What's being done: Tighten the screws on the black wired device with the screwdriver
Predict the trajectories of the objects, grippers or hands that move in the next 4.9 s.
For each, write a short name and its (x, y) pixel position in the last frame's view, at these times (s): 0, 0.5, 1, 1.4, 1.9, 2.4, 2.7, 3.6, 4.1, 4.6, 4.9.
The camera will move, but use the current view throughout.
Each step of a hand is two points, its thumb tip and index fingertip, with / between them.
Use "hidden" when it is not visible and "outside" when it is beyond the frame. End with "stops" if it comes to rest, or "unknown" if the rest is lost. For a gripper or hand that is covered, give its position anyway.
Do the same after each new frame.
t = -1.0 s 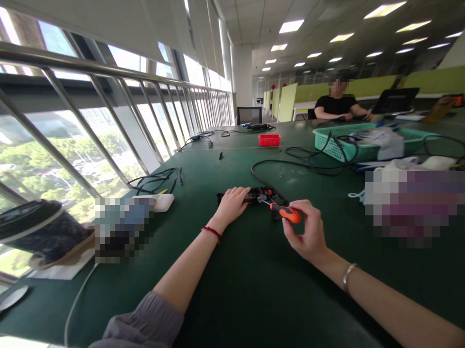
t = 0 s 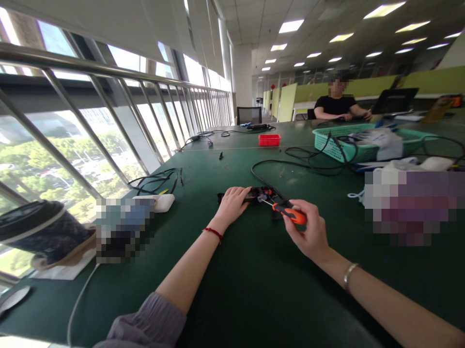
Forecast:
orange and black screwdriver: (286, 211) (291, 204) (292, 206) (293, 198) (294, 199) (293, 198) (294, 202) (290, 207) (291, 205) (292, 207) (292, 202)
right hand: (286, 218)/(289, 204) (301, 204)/(295, 199) (298, 205)/(298, 199) (303, 202)/(310, 190) (304, 203)/(310, 191) (302, 204)/(310, 189) (303, 203)/(309, 192) (296, 208)/(297, 201) (298, 206)/(298, 199) (300, 207)/(299, 200) (302, 208)/(307, 194)

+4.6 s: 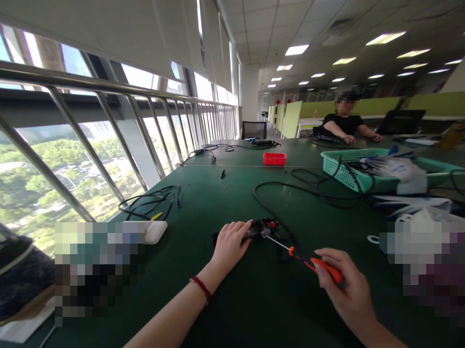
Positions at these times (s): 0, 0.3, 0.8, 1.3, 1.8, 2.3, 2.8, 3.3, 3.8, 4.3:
right hand: (317, 264)/(316, 254) (320, 264)/(327, 247) (314, 272)/(317, 260) (315, 269)/(320, 253) (314, 266)/(319, 249) (313, 269)/(315, 254) (308, 275)/(307, 262) (315, 268)/(312, 253) (321, 272)/(317, 251) (319, 272)/(318, 251)

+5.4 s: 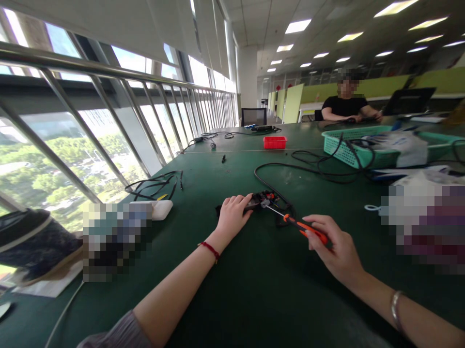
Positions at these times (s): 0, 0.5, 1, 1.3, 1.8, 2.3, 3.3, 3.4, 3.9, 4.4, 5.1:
right hand: (307, 232)/(304, 220) (308, 231)/(306, 220) (307, 231)/(307, 218) (308, 231)/(310, 216) (307, 232)/(308, 218) (307, 232)/(309, 216) (310, 229)/(311, 213) (307, 231)/(309, 215) (308, 231)/(309, 215) (306, 233)/(311, 217) (302, 236)/(301, 226)

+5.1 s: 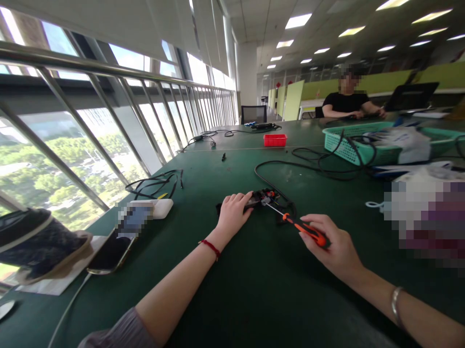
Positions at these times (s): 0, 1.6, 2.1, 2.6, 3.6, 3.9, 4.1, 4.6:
orange and black screwdriver: (297, 226) (295, 215) (291, 217) (291, 218) (293, 226) (288, 237) (288, 241) (285, 242)
black wired device: (251, 201) (247, 201) (247, 201) (247, 201) (251, 203) (247, 204) (222, 198) (165, 195)
right hand: (302, 233)/(301, 223) (302, 227)/(297, 219) (299, 230)/(295, 221) (300, 232)/(293, 222) (304, 232)/(296, 226) (296, 245)/(288, 237) (295, 250)/(288, 241) (294, 253)/(285, 243)

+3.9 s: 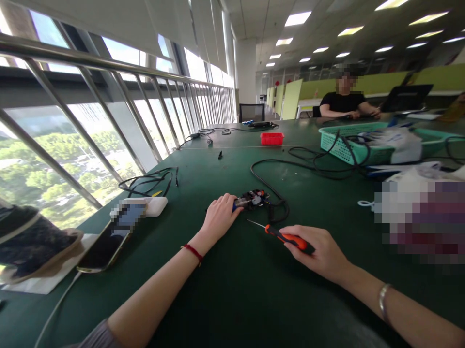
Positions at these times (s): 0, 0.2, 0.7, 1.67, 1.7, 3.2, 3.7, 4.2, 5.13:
orange and black screwdriver: (280, 236) (280, 240) (278, 241) (276, 241) (276, 241) (308, 198) (306, 205) (300, 212) (292, 227)
black wired device: (242, 203) (217, 197) (159, 193) (256, 205) (258, 204) (247, 198) stops
left hand: (240, 207)/(235, 202) (214, 202)/(209, 197) (164, 199)/(153, 193) (249, 209)/(251, 202) (252, 208)/(255, 200) (254, 219)/(257, 209) (248, 217)/(253, 210) (252, 219)/(259, 215) (250, 218)/(253, 217)
right hand: (288, 244)/(280, 236) (287, 249)/(280, 240) (286, 252)/(277, 242) (284, 252)/(276, 243) (284, 252)/(276, 243) (315, 211)/(311, 200) (309, 211)/(306, 205) (302, 217)/(296, 214) (294, 234)/(288, 233)

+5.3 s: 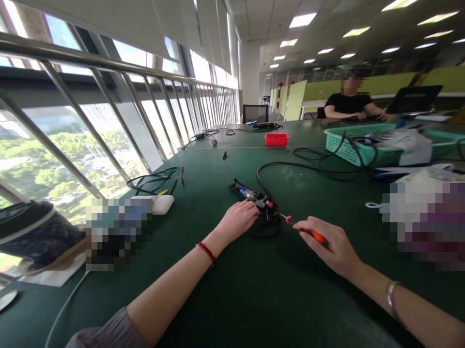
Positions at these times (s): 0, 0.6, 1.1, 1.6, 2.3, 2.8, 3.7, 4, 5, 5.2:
left hand: (256, 217)/(258, 217) (256, 201)/(258, 203) (256, 201)/(258, 202) (255, 201)/(256, 203) (259, 223)/(264, 219) (261, 224)/(263, 224) (259, 208)/(263, 208) (259, 208)/(262, 209) (246, 203)/(253, 190) (246, 203)/(251, 191)
right hand: (301, 234)/(294, 233) (299, 237)/(291, 234) (297, 239)/(289, 235) (298, 239)/(290, 235) (296, 240)/(290, 235) (296, 241)/(290, 236) (295, 243)/(289, 237) (295, 243)/(289, 237) (301, 232)/(293, 222) (300, 234)/(292, 224)

